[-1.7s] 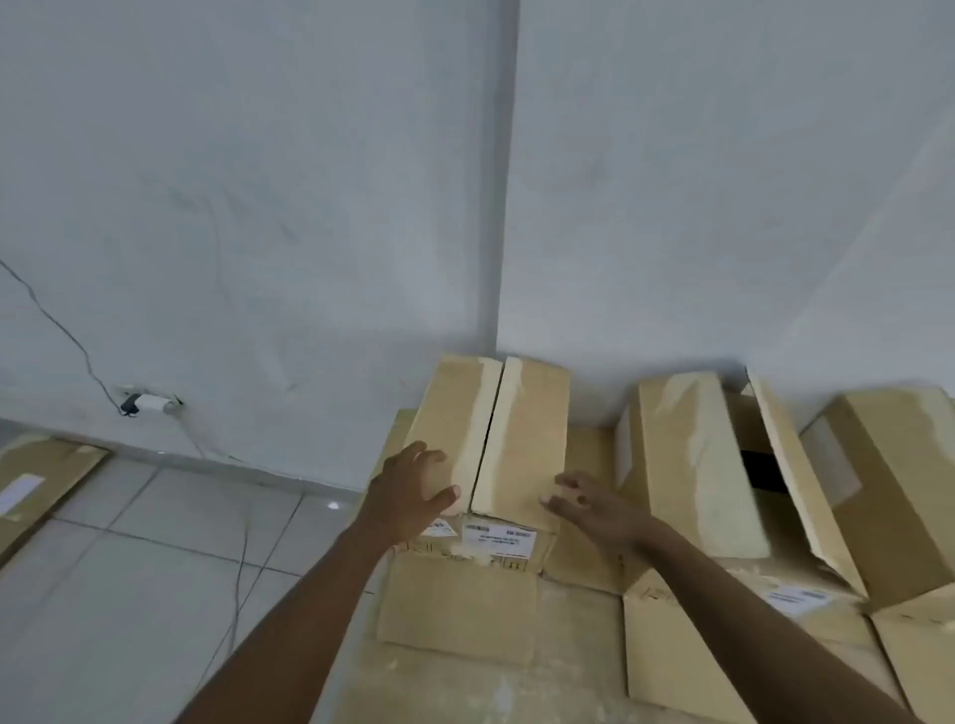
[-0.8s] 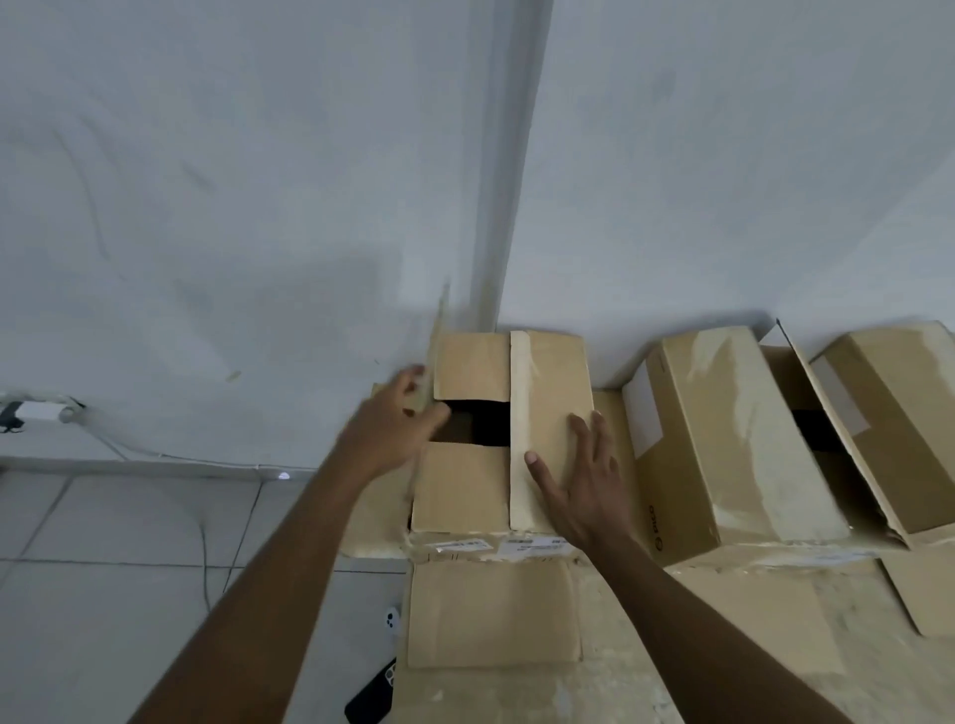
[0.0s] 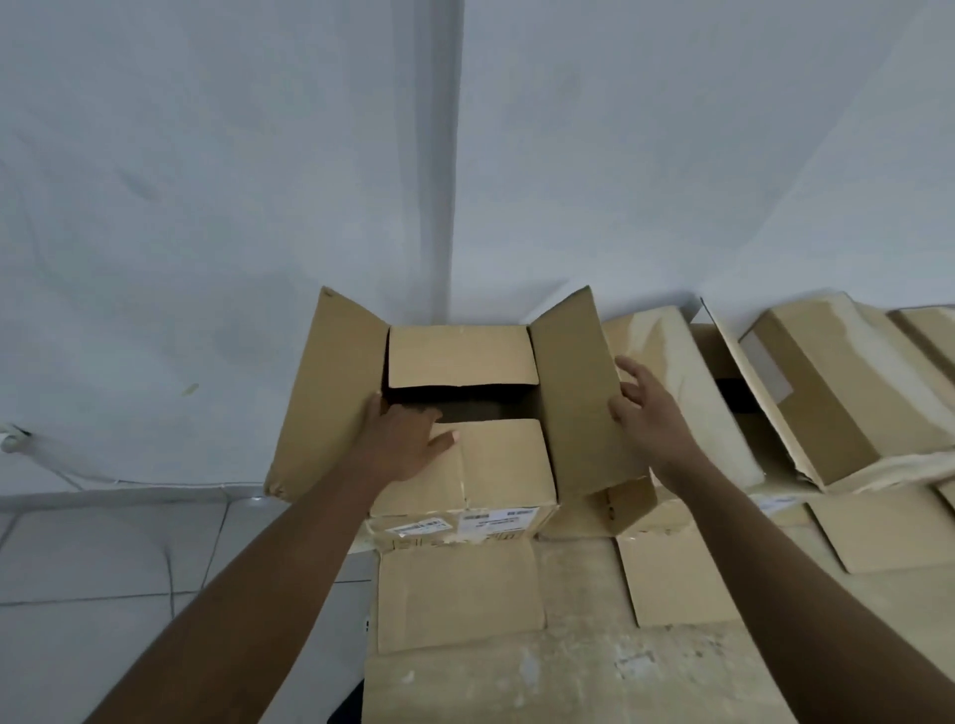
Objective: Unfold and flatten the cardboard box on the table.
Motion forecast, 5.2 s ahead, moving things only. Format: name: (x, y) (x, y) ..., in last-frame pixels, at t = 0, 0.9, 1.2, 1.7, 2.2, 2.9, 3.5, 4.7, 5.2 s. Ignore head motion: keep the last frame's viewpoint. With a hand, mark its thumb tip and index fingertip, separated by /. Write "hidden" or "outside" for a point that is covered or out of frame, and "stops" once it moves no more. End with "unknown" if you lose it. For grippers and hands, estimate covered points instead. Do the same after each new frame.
cardboard box with red-bordered battery mark: (463, 425) (443, 461) (441, 458) (446, 468) (443, 462) (425, 462) (407, 494) (400, 511) (401, 517)
left hand: (458, 427)/(433, 425) (459, 590)/(459, 551) (459, 594)/(459, 556) (394, 428)/(376, 390) (383, 355)/(337, 341) (333, 322)/(273, 331) (334, 371)/(279, 355) (298, 395)/(239, 369) (252, 362)/(205, 364)
right hand: (611, 395)/(614, 359) (497, 435)/(497, 411) (480, 396)/(485, 343) (511, 396)/(539, 338) (546, 367)/(578, 362) (544, 350)/(564, 375) (527, 369)/(539, 392) (491, 352)/(516, 330) (508, 359)/(521, 327)

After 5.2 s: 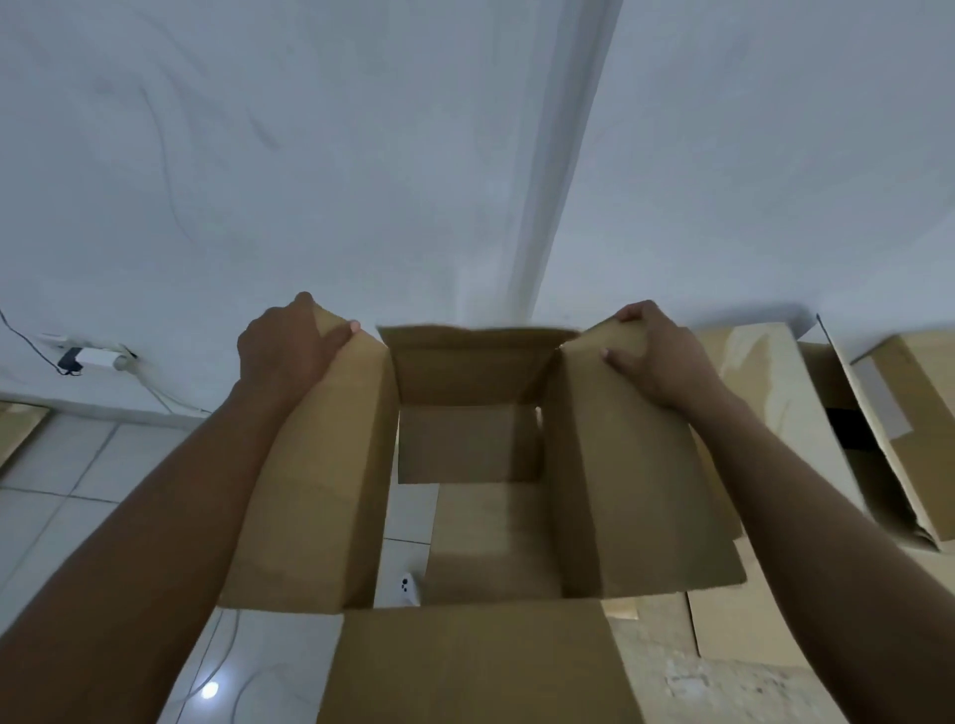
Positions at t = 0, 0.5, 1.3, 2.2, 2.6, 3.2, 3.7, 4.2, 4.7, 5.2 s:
cardboard box with red-bordered battery mark: (477, 493) (452, 502) (414, 473) (407, 477) (398, 475) (528, 356) (525, 563) (524, 641) stops
left hand: (354, 319)/(310, 314) (407, 356)/(380, 330) (435, 379)/(424, 369) (361, 460)/(418, 348) (443, 384)/(432, 348) (499, 181)/(460, 148) (359, 436)/(359, 441) (418, 573)/(386, 543) (524, 699)/(491, 606) (530, 707)/(490, 606)
right hand: (606, 350)/(624, 318) (609, 329)/(613, 320) (530, 359)/(537, 326) (527, 346)/(550, 328) (524, 347)/(548, 327) (682, 413)/(629, 410) (700, 515)/(681, 499) (636, 597)/(659, 565) (534, 697)/(563, 632) (533, 698)/(560, 634)

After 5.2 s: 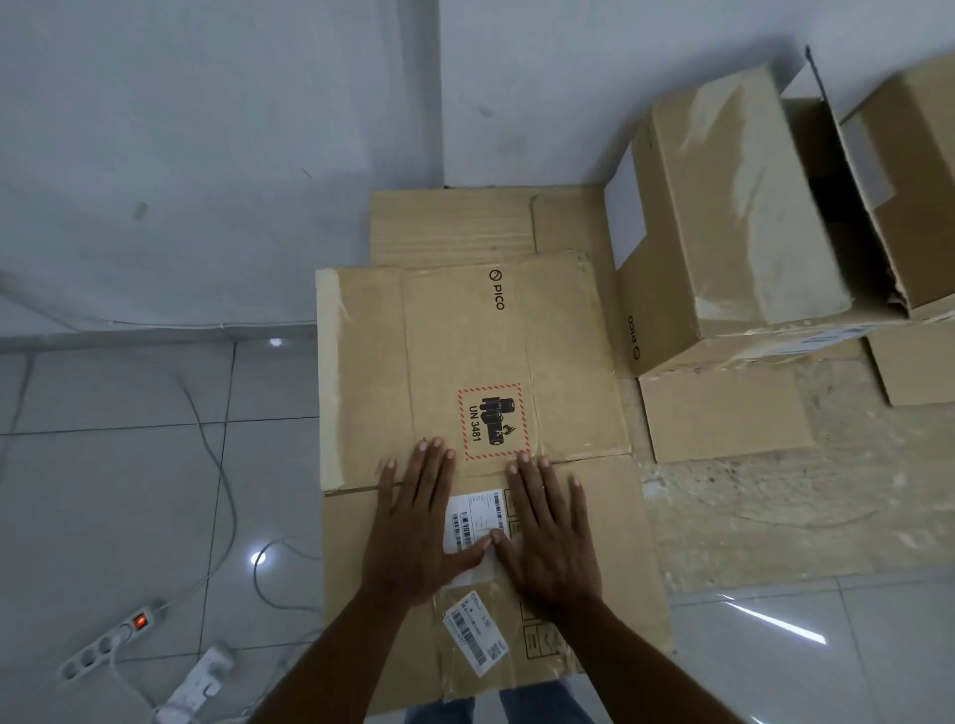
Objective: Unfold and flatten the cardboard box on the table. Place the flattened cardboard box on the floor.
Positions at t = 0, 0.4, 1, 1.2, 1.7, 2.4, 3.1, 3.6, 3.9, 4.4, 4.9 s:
cardboard box with red-bordered battery mark: (480, 478) (479, 473) (474, 433) (473, 431) (477, 452) (468, 486) (802, 269) outside outside outside outside
left hand: (492, 537)/(444, 457) (463, 386)/(440, 347) (455, 333)/(432, 297) (455, 333)/(432, 295) (437, 329)/(419, 293) (346, 412)/(312, 390) outside outside outside outside outside
right hand: (495, 529)/(518, 469) (479, 396)/(494, 362) (471, 339)/(483, 301) (471, 341)/(484, 301) (508, 337)/(506, 309) (580, 402)/(595, 386) outside outside outside outside outside

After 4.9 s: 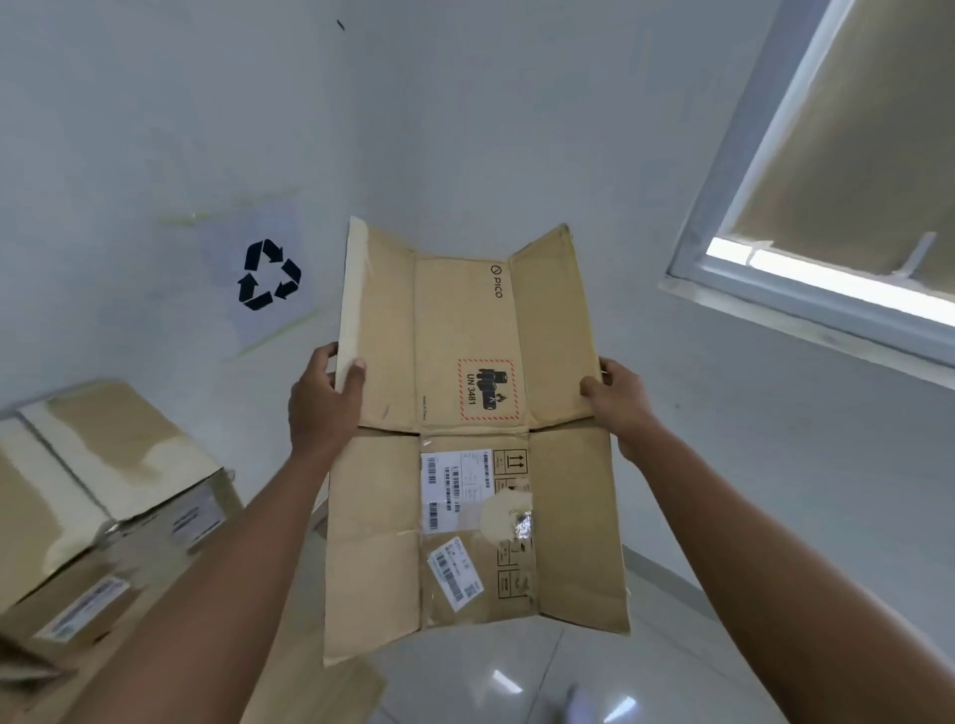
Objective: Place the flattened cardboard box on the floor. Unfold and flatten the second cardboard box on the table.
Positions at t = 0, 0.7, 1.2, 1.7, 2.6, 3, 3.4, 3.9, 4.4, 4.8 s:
cardboard box with red-bordered battery mark: (473, 437) (438, 423) (427, 500) (415, 537) (412, 537) (410, 537) (410, 537) (401, 544) stops
left hand: (360, 361)/(344, 348) (379, 435)/(351, 432) (385, 524)/(362, 525) (373, 567)/(352, 573) (370, 545)/(349, 572) (374, 538)/(348, 571) (374, 543)/(345, 574) (395, 498)/(380, 514) (334, 404)/(320, 421) (4, 680)/outside
right hand: (589, 385)/(583, 363) (481, 386)/(469, 375) (446, 457)/(440, 454) (432, 489)/(428, 486) (417, 500)/(428, 484) (411, 508)/(426, 486) (411, 508)/(427, 483) (414, 486)/(416, 471) (353, 410)/(347, 413) (158, 608)/(158, 607)

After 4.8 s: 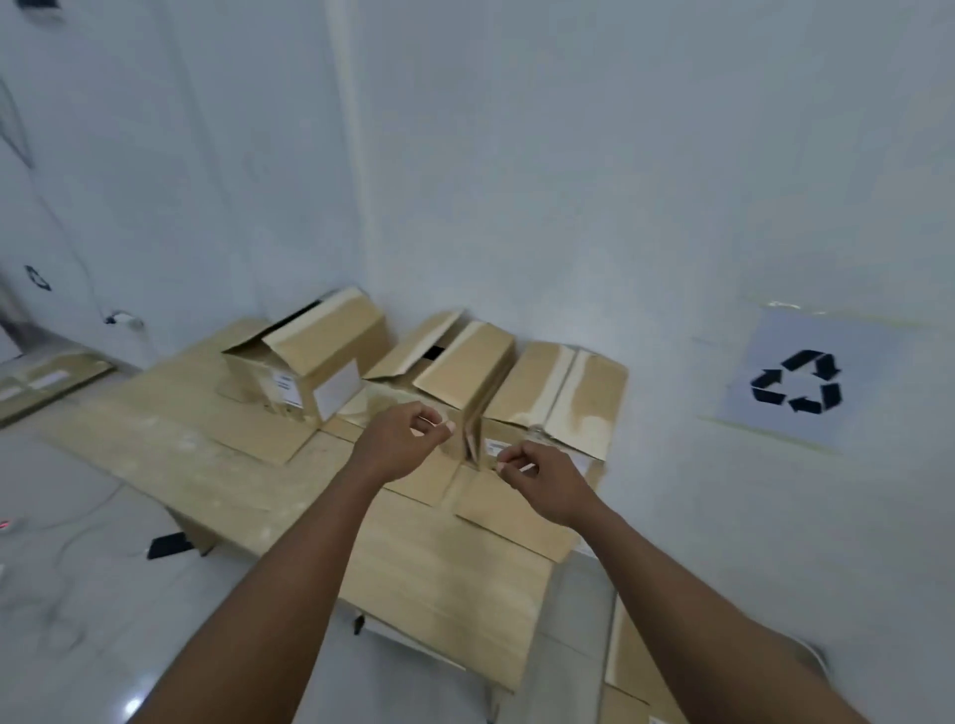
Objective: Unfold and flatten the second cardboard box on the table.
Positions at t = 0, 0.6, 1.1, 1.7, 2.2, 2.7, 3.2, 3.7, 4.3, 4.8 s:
cardboard box with blank white label: (306, 363) (306, 363) (306, 363) (313, 353) (316, 366) (311, 355) (304, 365) (288, 384) (269, 378) (273, 386)
left hand: (454, 425)/(441, 428) (300, 365)/(292, 370) (289, 318)/(285, 312) (284, 308)/(294, 291) (260, 330)/(259, 301) (291, 328)/(297, 335) (225, 365)/(270, 364) (197, 389)/(231, 389) (174, 393)/(207, 395) (235, 340)/(266, 324)
right hand: (499, 468)/(500, 469) (326, 374)/(329, 377) (296, 333)/(324, 335) (280, 327)/(345, 344) (275, 340)/(345, 344) (333, 330)/(340, 337) (302, 362)/(332, 351) (267, 364)/(285, 361) (279, 329)/(297, 299) (298, 334)/(328, 306)

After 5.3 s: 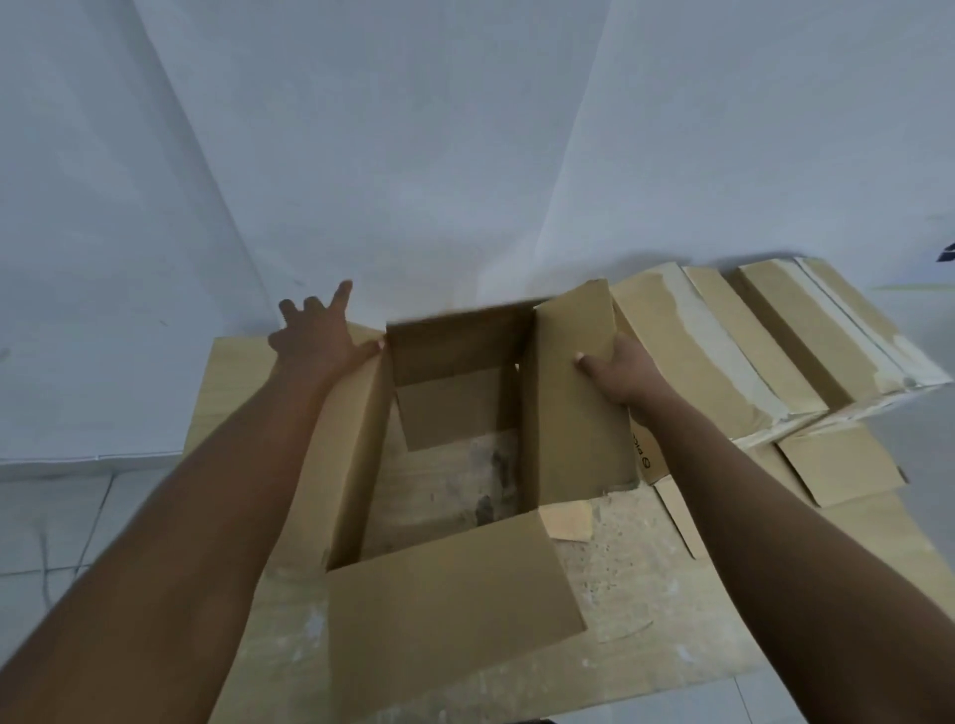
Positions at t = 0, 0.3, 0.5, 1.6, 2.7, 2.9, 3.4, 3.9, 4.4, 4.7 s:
cardboard box with blank white label: (455, 455) (415, 462) (386, 465) (390, 474) (437, 363) (425, 439) (454, 504) (432, 509) stops
left hand: (383, 345)/(340, 286) (405, 346)/(375, 344) (422, 336)/(395, 350) (416, 361)/(413, 291) (334, 184)/(327, 161) (320, 309)/(306, 295) (371, 482)/(332, 427) (442, 579)/(423, 517) (432, 579)/(422, 521) (432, 578)/(423, 520)
right hand: (578, 349)/(595, 343) (534, 338)/(523, 334) (502, 328)/(478, 330) (433, 322)/(426, 313) (600, 366)/(537, 384) (576, 421)/(555, 423) (555, 496)/(582, 466) (444, 563)/(466, 507) (434, 576)/(446, 524) (434, 574)/(445, 524)

